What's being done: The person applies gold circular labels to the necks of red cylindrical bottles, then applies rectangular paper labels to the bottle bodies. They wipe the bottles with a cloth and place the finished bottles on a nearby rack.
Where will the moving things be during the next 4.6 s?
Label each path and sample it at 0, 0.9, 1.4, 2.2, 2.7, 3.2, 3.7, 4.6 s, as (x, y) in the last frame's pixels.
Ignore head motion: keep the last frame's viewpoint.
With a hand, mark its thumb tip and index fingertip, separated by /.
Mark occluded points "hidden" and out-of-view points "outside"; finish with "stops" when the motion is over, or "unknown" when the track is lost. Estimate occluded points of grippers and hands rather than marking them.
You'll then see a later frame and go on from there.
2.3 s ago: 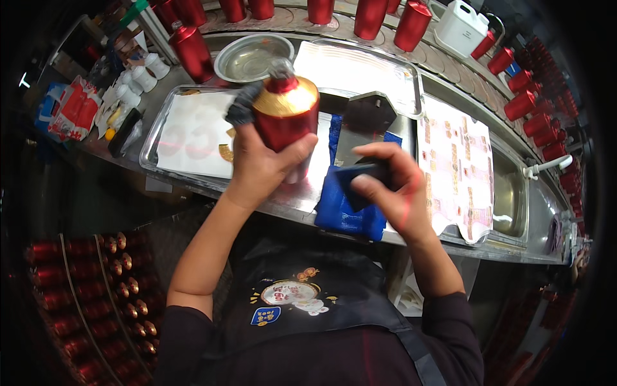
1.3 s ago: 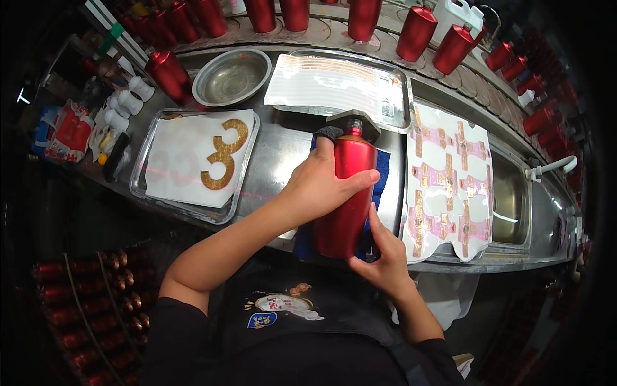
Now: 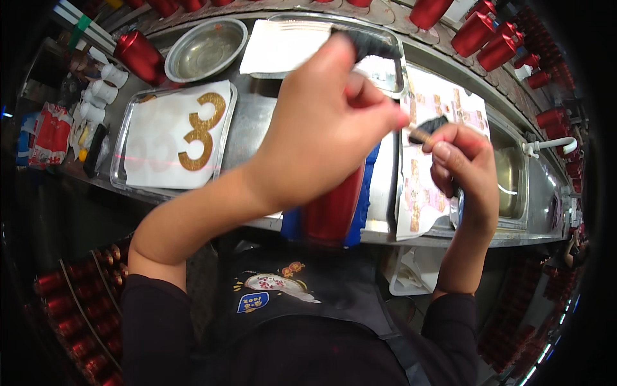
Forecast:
red bottle: (334, 193) (334, 193) (334, 193) (334, 193) (334, 193) (334, 193) (334, 193) (317, 125)
dark blue squeegee: (459, 201) (368, 255) (363, 250) (368, 253) (365, 251) (356, 248) (360, 244) (361, 247)
thin gold strip decal: (418, 136) (325, 204) (318, 202) (324, 202) (325, 201) (321, 197) (326, 195) (312, 194)
left hand: (392, 116)/(380, 67) (301, 195)/(280, 150) (289, 192)/(280, 151) (295, 190)/(286, 149) (301, 192)/(286, 148) (298, 221)/(294, 197) (296, 215)/(296, 192) (293, 216)/(289, 181)
right hand: (434, 149)/(429, 153) (352, 210)/(357, 216) (348, 205)/(353, 211) (352, 203)/(356, 210) (350, 203)/(355, 209) (344, 198)/(350, 204) (341, 195)/(350, 200) (330, 207)/(341, 207)

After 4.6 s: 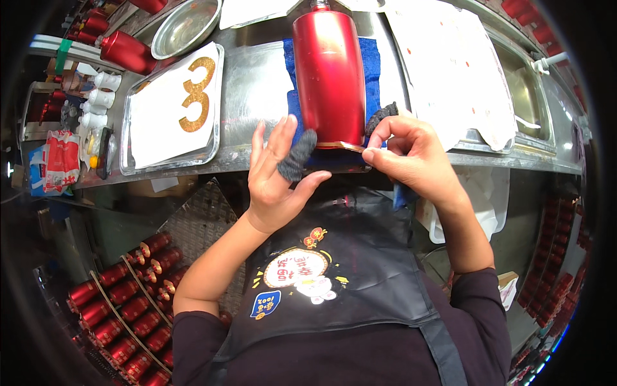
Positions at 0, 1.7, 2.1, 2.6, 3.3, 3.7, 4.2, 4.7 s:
dark blue squeegee: (402, 193) (405, 180) (401, 186) (409, 182) (402, 188) (409, 184) (399, 186) (404, 187)
left hand: (325, 172)/(313, 135) (331, 161)/(341, 141) (314, 161)/(303, 122) (314, 166)/(320, 141) (317, 155)/(307, 114) (312, 165)/(323, 145) (318, 148)/(306, 107) (316, 164)/(325, 143)
right hand: (363, 155)/(375, 153) (371, 138)/(378, 141) (367, 148)/(376, 152) (375, 140)/(384, 144) (367, 145)/(376, 151) (375, 139)/(383, 145) (366, 146)/(374, 149) (372, 143)/(378, 147)

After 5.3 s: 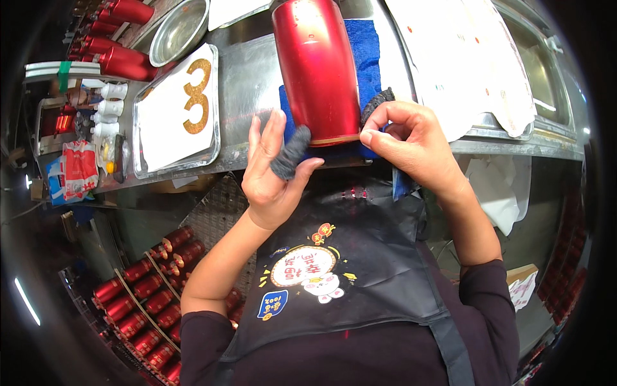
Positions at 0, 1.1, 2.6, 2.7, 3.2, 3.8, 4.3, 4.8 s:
dark blue squeegee: (401, 183) (353, 198) (361, 194) (364, 193) (368, 190) (372, 195) (376, 199) (435, 134)
left hand: (318, 160)/(305, 129) (306, 140)/(289, 97) (331, 172)/(318, 145) (331, 172)/(320, 150) (320, 163)/(318, 142) (341, 137)/(343, 80) (331, 139)/(304, 96) (325, 133)/(303, 86)
right hand: (364, 138)/(371, 142) (332, 136)/(367, 117) (346, 133)/(370, 115) (351, 129)/(369, 114) (355, 126)/(363, 111) (374, 160)/(363, 152) stops

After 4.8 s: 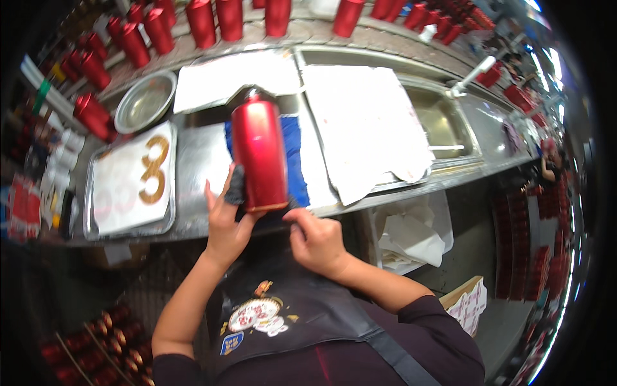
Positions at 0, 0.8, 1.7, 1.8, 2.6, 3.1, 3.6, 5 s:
red bottle: (260, 152) (255, 159) (255, 166) (259, 166) (256, 151) stops
dark blue squeegee: (344, 198) (384, 135) (410, 103) (406, 101) (405, 117) (316, 129) (335, 200) hidden
thin gold strip decal: (267, 207) (270, 213) (270, 218) (272, 219) (269, 208) stops
gold-lettered label decal: hidden (379, 87) (384, 95) (385, 92) (324, 123) (264, 153) stops
left hand: (259, 208)/(244, 169) (267, 212)/(232, 161) (275, 221)/(238, 167) (274, 221)/(248, 170) (292, 155)/(279, 121) (246, 183)/(236, 167) (242, 188)/(231, 171) (265, 197)/(238, 141)
right hand: (296, 224)/(290, 217) (388, 105)/(384, 99) (400, 88)/(404, 91) (402, 80)/(405, 81) (350, 88)/(356, 84) (274, 95)/(280, 88) (294, 168)/(295, 171) (281, 175)/(277, 127)

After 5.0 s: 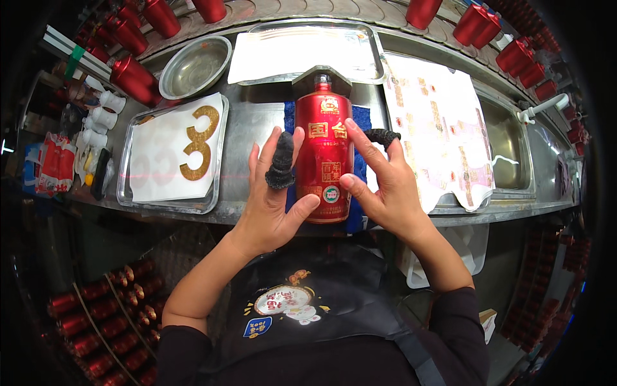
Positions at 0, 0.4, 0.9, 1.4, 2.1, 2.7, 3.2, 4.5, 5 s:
left hand: (321, 202)/(300, 135) (309, 195)/(282, 139) (311, 189)/(287, 141) (314, 190)/(286, 139) (316, 189)/(281, 136) (314, 193)/(286, 137) (313, 195)/(284, 137) (321, 199)/(306, 136) (317, 199)/(301, 135)
right hand: (343, 182)/(349, 127) (333, 189)/(339, 126) (329, 184)/(331, 121) (328, 183)/(332, 118) (332, 177)/(336, 117) (339, 190)/(343, 128) (337, 195)/(343, 127) (337, 184)/(340, 124) (339, 188)/(342, 128)

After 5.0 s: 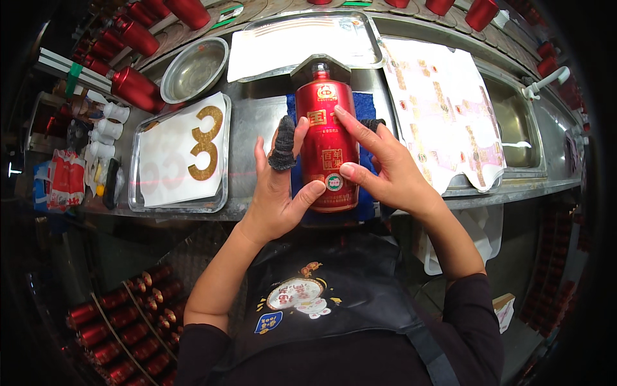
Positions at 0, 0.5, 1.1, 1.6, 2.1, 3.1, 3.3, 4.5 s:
dark blue squeegee: hidden hidden (422, 149) (328, 64) (342, 155) (346, 147) (345, 223) (379, 182)
gold-lettered label decal: (330, 147) (330, 146) (329, 144) (339, 151) (341, 144) (330, 144) (329, 147) (343, 145)
left hand: (324, 188)/(302, 125) (320, 187)/(299, 124) (322, 191)/(285, 126) (335, 210)/(293, 144) (336, 214)/(292, 144) (336, 214)/(302, 135) (344, 210)/(297, 133) (337, 201)/(302, 140)
right hand: (345, 175)/(343, 114) (348, 183)/(348, 121) (419, 105)/(400, 96) (322, 88)/(314, 67) (339, 122)/(345, 104) (345, 211)/(339, 206) (342, 224)/(342, 222) (366, 176)/(378, 177)

